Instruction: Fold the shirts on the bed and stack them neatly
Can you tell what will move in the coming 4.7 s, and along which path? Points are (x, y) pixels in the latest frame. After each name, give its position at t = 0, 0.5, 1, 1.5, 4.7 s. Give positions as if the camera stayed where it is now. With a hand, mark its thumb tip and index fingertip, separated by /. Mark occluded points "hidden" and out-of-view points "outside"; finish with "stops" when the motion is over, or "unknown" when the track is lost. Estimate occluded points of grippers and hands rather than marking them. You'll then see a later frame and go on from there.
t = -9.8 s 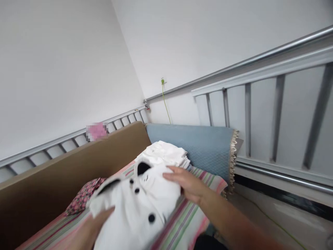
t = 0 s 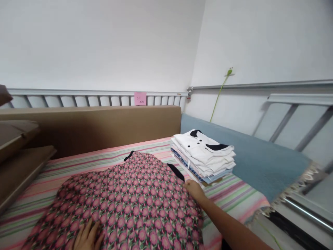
pink floral shirt: (130, 205) (121, 203) (111, 202) (111, 202) (125, 226)
right hand: (183, 182)/(185, 188) (161, 164)/(164, 162) (144, 163)/(143, 159) (85, 198)/(82, 189) outside

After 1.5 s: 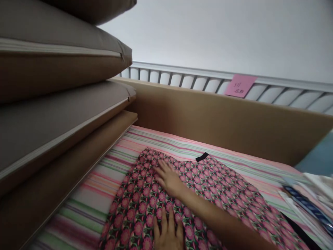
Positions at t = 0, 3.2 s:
pink floral shirt: (193, 205) outside
left hand: (178, 234)/(180, 217) outside

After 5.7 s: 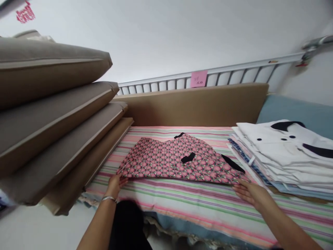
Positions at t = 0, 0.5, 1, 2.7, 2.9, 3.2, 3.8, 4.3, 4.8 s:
pink floral shirt: (174, 161) (177, 178) (169, 175) (169, 175) (169, 175) (178, 173) (181, 173) (179, 188) (181, 189)
left hand: (123, 174)/(123, 173) (125, 183)/(122, 179) (141, 182)/(140, 173) (157, 175)/(155, 168) (180, 148)/(175, 143) (189, 141)/(183, 137) (201, 150)/(199, 150) (166, 159)/(169, 154) (141, 149)/(142, 149)
right hand: (235, 180)/(239, 181) (257, 209)/(263, 219) (225, 197)/(224, 184) (202, 190)/(198, 177) (205, 189)/(201, 179) (199, 182)/(196, 182) (222, 162)/(211, 162) (207, 174)/(208, 175) (215, 166)/(217, 166)

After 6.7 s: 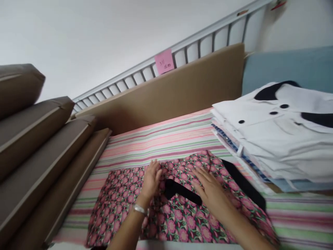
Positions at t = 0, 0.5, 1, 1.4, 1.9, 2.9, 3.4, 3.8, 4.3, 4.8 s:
pink floral shirt: (169, 205) (169, 205) (169, 205) (169, 205) (165, 204) (179, 197) (187, 193) stops
left hand: (161, 170)/(161, 162) (141, 174)/(138, 165) (146, 176)/(145, 165) (119, 175)/(115, 170) (101, 200)/(100, 210) unknown
right hand: (193, 182)/(189, 170) (189, 184)/(190, 173) (190, 187)/(191, 176) (190, 188)/(190, 175) (192, 187)/(191, 177) (177, 204)/(173, 185) (217, 167)/(195, 164) (203, 176)/(199, 165) (219, 166)/(212, 154) (222, 167)/(217, 154)

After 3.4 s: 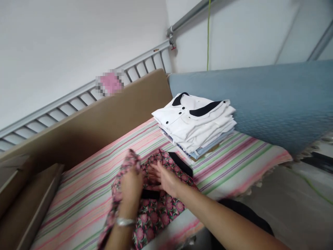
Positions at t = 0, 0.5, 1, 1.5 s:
left hand: (140, 172)/(139, 172) (151, 229)/(143, 201) (163, 219)/(169, 202) (171, 219)/(177, 199)
right hand: (159, 162)/(148, 166) (156, 174)/(154, 165) (162, 160)/(159, 153) (167, 159)/(164, 150)

